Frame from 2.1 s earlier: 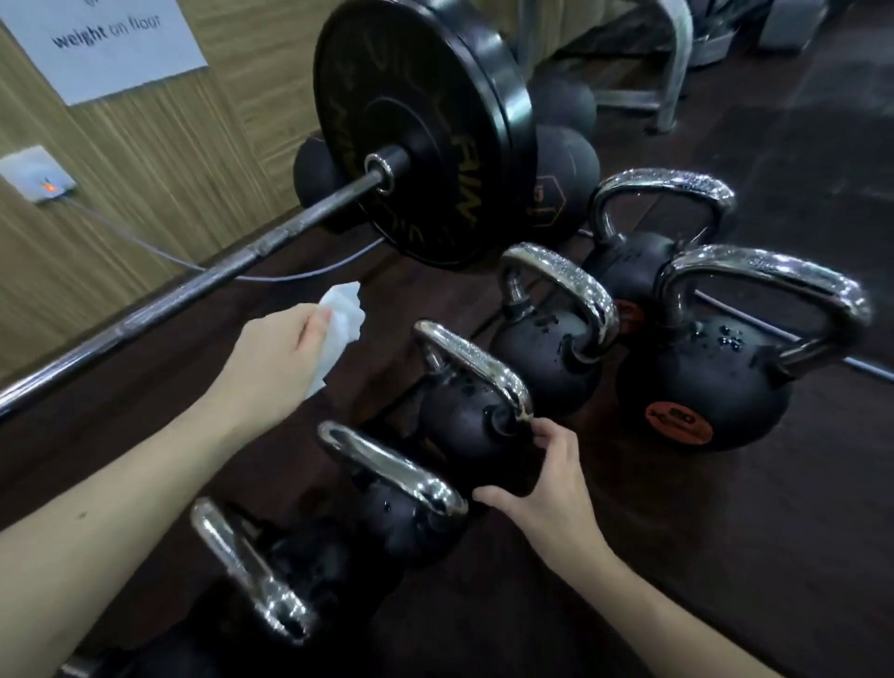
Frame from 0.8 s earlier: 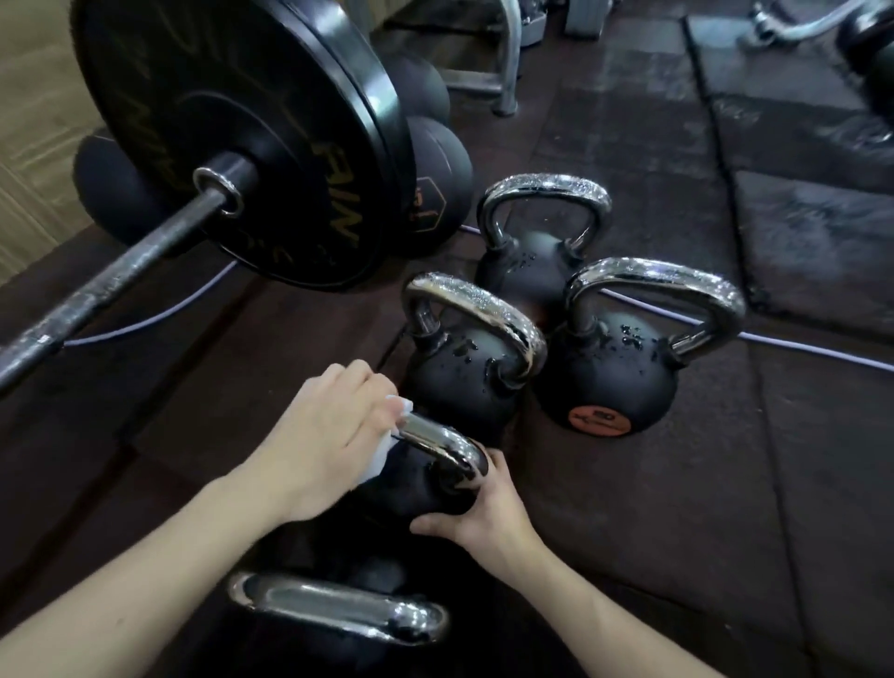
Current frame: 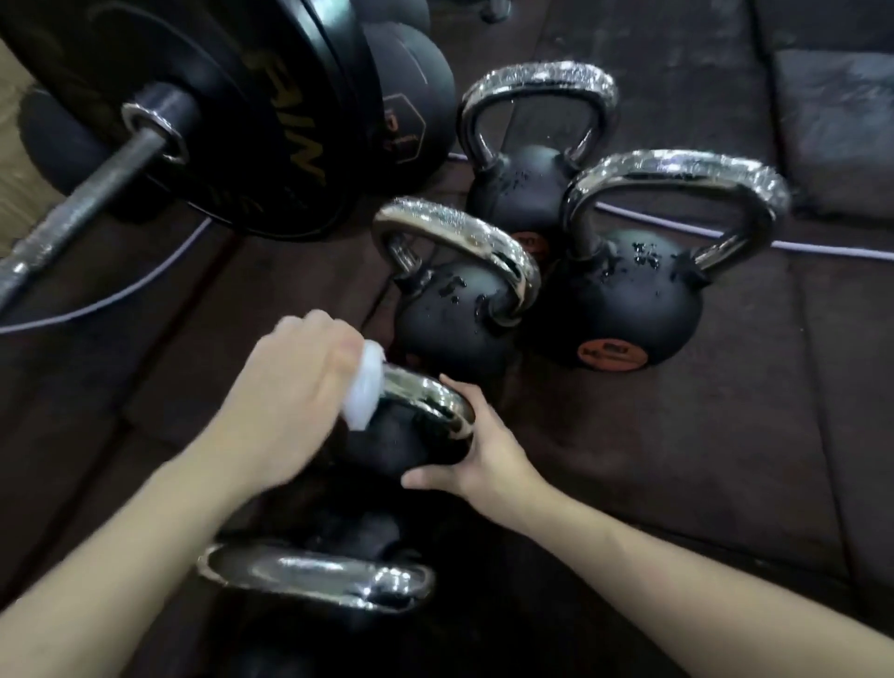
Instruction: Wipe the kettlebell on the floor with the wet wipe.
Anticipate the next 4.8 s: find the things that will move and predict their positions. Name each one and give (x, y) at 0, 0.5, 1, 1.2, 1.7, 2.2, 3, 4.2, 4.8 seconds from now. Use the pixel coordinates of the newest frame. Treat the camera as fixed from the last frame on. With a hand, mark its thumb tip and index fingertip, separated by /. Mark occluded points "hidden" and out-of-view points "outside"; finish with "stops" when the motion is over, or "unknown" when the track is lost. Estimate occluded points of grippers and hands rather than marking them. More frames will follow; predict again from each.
white wet wipe: (363, 384) (461, 418) (421, 408) (355, 379) (357, 380) (456, 424) (459, 421) (532, 227) (541, 292)
left hand: (346, 358)/(348, 394) (450, 397)/(432, 397) (396, 372)/(391, 383) (458, 423)/(451, 409) (329, 336)/(330, 378) (452, 383)/(424, 399) (445, 381)/(428, 400) (526, 238)/(527, 221) (541, 253)/(511, 271)
right hand: (400, 489)/(438, 381) (398, 486)/(433, 392) (401, 488)/(439, 385) (394, 487)/(429, 401) (401, 489)/(440, 383) (399, 494)/(426, 399) (414, 485)/(433, 386) (480, 372)/(504, 278) (481, 368)/(504, 284)

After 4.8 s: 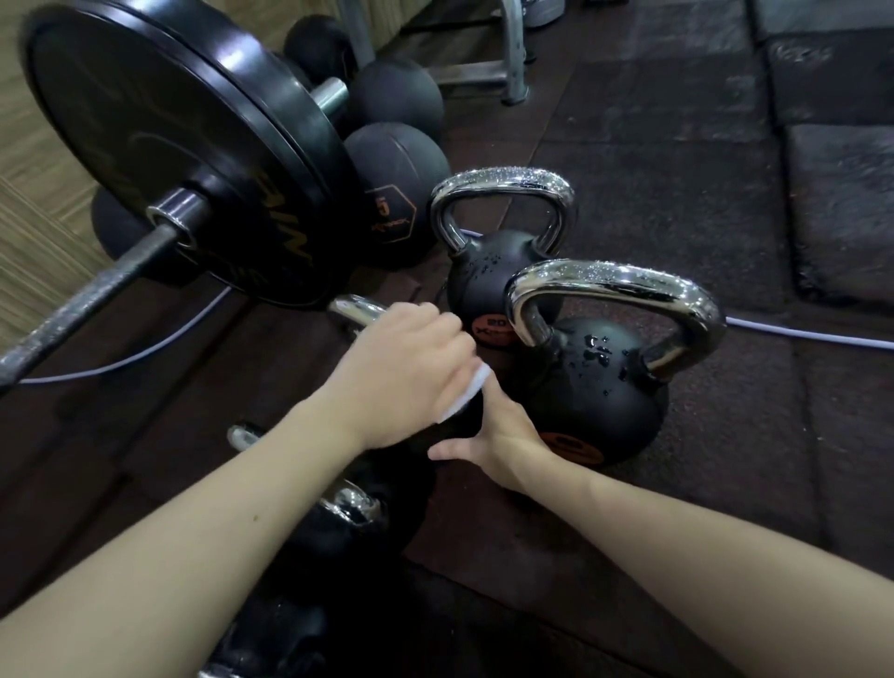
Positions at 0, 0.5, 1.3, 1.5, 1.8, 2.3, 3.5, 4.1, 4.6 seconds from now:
white wet wipe: (469, 389) (387, 331) (384, 344) (469, 384) (388, 341) (479, 384) (424, 362) (434, 288) (589, 289)
left hand: (466, 352)/(443, 366) (361, 307)/(358, 308) (362, 322)/(359, 315) (464, 344)/(437, 366) (361, 319)/(359, 316) (465, 355)/(444, 372) (390, 322)/(390, 331) (411, 212)/(408, 269) (581, 226)/(572, 277)
right hand: (429, 453)/(466, 366) (430, 457)/(467, 359) (432, 456)/(468, 359) (431, 456)/(468, 363) (431, 458)/(467, 360) (432, 455)/(466, 365) (431, 457)/(468, 360) (512, 472)/(519, 429) (608, 426)/(674, 408)

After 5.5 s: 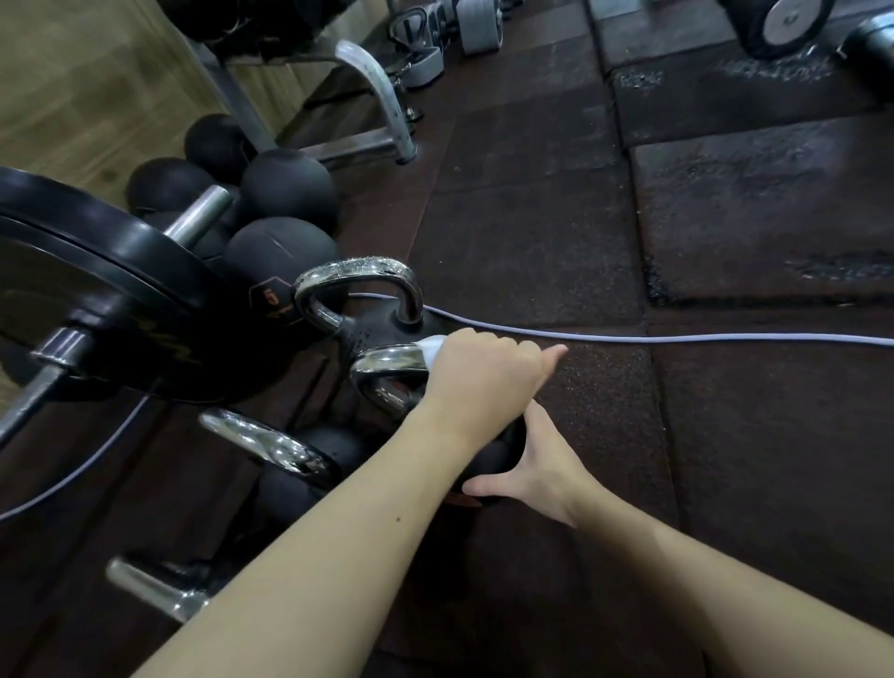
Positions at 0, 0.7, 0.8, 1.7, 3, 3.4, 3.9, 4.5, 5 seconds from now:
white wet wipe: (430, 350) (378, 397) (381, 396) (452, 351) (393, 351) (395, 353) (497, 363) (398, 350) (401, 337)
left hand: (540, 347)/(500, 376) (367, 364)/(376, 371) (361, 359)/(380, 366) (428, 332)/(424, 361) (352, 339)/(364, 374) (494, 348)/(480, 370) (482, 350)/(469, 355) (366, 338)/(374, 373) (369, 339)/(389, 365)

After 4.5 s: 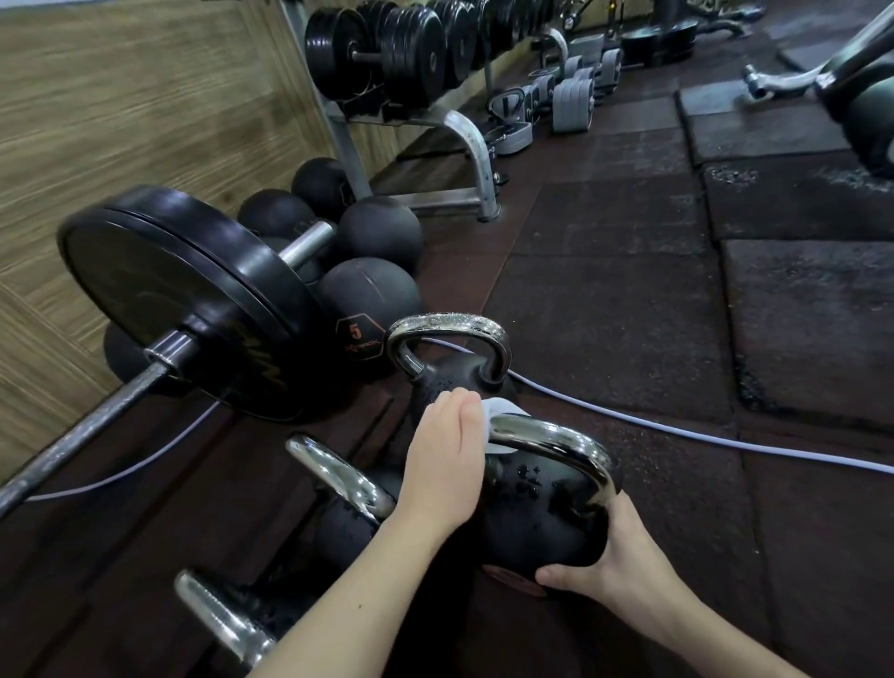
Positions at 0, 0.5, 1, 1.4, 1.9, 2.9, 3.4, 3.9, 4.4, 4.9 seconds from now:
white wet wipe: (499, 417) (504, 404) (518, 414) (467, 386) (388, 297) (484, 330) (440, 340) (420, 346) (503, 341) (439, 342)
left hand: (469, 399)/(472, 436) (472, 400)/(487, 430) (618, 471)/(599, 449) (438, 356)/(437, 402) (377, 282)/(389, 305) (478, 346)/(469, 302) (435, 326)/(422, 316) (397, 329)/(388, 343) (492, 362)/(491, 327) (427, 316)/(420, 315)
right hand: (540, 585)/(578, 479) (542, 581)/(581, 481) (538, 587)/(572, 489) (605, 479)/(590, 458) (494, 422)/(491, 378) (501, 434)/(478, 377) (508, 438)/(483, 381) (505, 440)/(483, 382) (502, 445)/(494, 395) (511, 443)/(495, 397)

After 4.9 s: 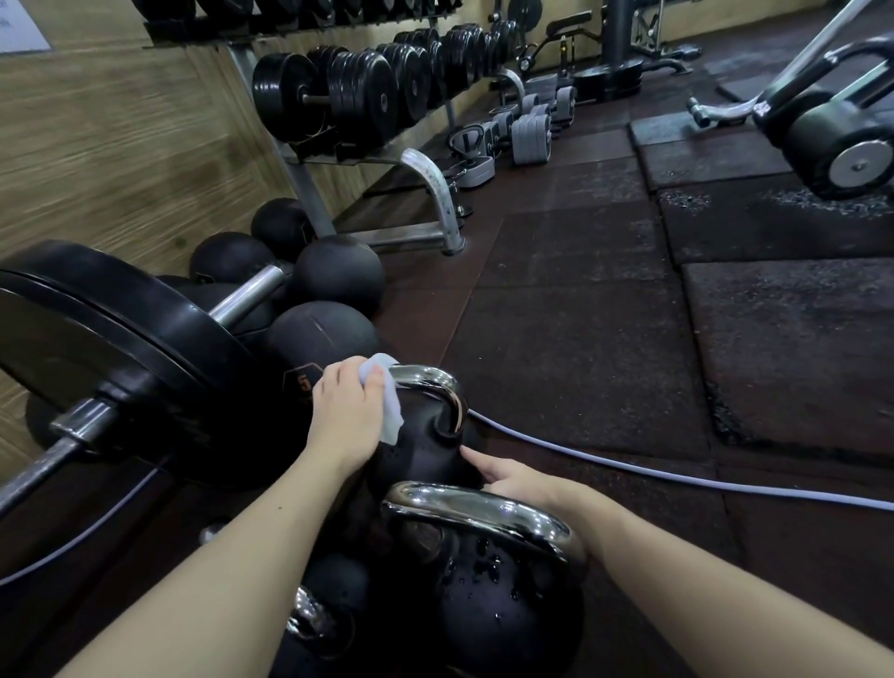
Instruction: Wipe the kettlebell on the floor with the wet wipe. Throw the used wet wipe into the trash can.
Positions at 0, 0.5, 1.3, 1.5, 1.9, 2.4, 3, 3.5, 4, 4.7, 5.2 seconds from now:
white wet wipe: (387, 396) (395, 369) (362, 398) (335, 429) outside hidden hidden hidden hidden hidden hidden
left hand: (371, 369)/(366, 366) (375, 377)/(373, 356) (354, 367)/(363, 377) (306, 399)/(325, 422) outside unknown
right hand: (470, 509)/(456, 450) (470, 509)/(458, 452) (484, 503)/(474, 444) (476, 466)/(472, 429) (275, 557)/(310, 467) unknown

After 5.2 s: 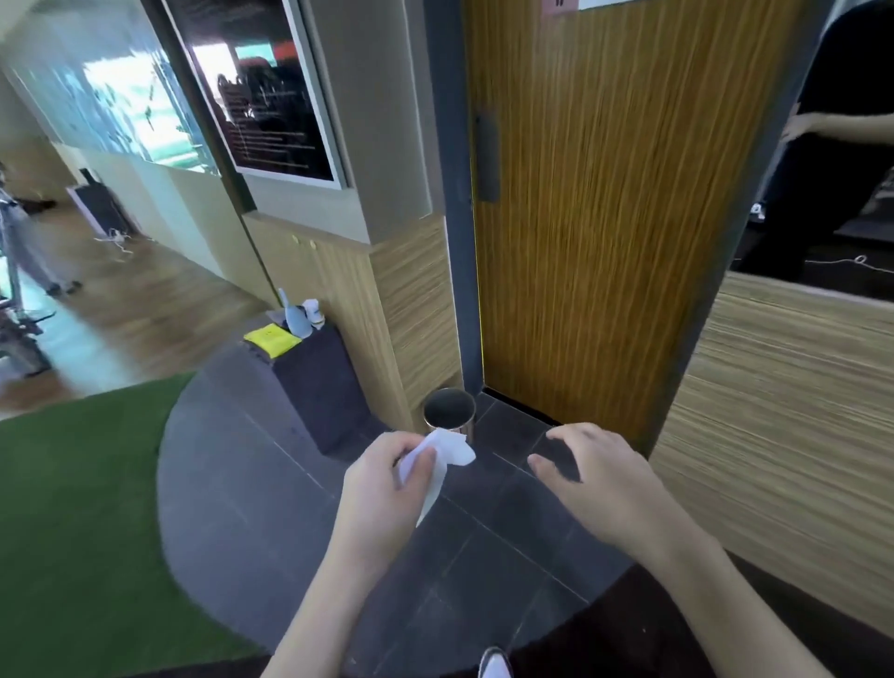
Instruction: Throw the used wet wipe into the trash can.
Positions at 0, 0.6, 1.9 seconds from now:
white wet wipe: (439, 460) (364, 292) (406, 289)
left hand: (426, 451)/(437, 455) (357, 292)/(353, 298) (404, 284)/(409, 284)
right hand: (532, 449)/(544, 423) (413, 299)/(433, 295) (411, 271)/(426, 280)

